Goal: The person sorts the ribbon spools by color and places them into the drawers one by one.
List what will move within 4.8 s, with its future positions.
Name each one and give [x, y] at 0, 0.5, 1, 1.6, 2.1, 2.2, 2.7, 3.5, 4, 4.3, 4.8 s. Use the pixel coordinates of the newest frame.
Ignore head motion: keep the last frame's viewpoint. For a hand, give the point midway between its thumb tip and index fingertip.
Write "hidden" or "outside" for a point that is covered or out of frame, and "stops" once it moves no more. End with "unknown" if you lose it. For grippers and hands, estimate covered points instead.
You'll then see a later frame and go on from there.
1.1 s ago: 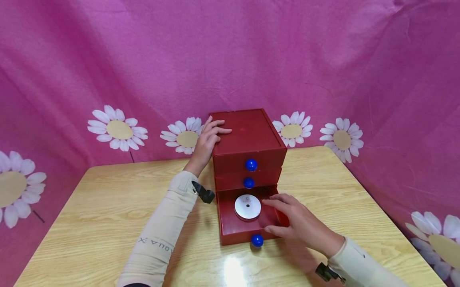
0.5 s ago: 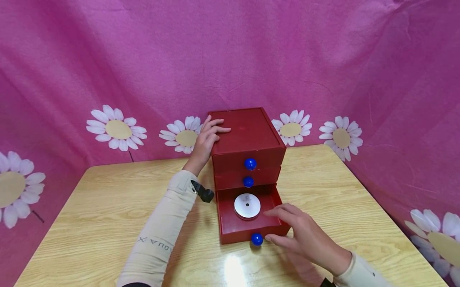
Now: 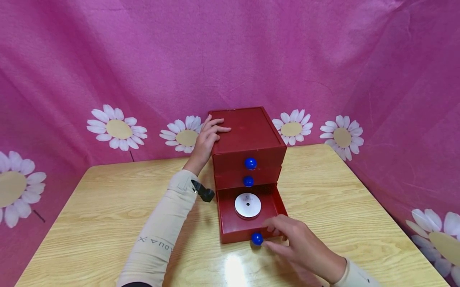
red plastic drawer with blue knob: [254, 226] [254, 226] [254, 226] [254, 226] [254, 226] [254, 225] [253, 220] [251, 215] [249, 210] [248, 206] [248, 203]
right hand: [263, 234] [259, 241] [256, 242] [256, 239] [256, 238] [256, 237] [256, 231] [254, 223] [252, 217] [251, 214] [250, 210]

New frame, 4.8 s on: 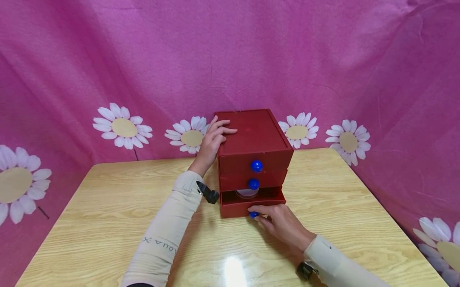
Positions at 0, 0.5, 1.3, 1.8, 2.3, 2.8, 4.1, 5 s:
red plastic drawer with blue knob: [252, 206] [252, 203] [251, 200] [251, 198] [251, 197] [250, 196] [250, 196] hidden
right hand: [254, 213] [254, 208] [254, 204] [253, 201] stops

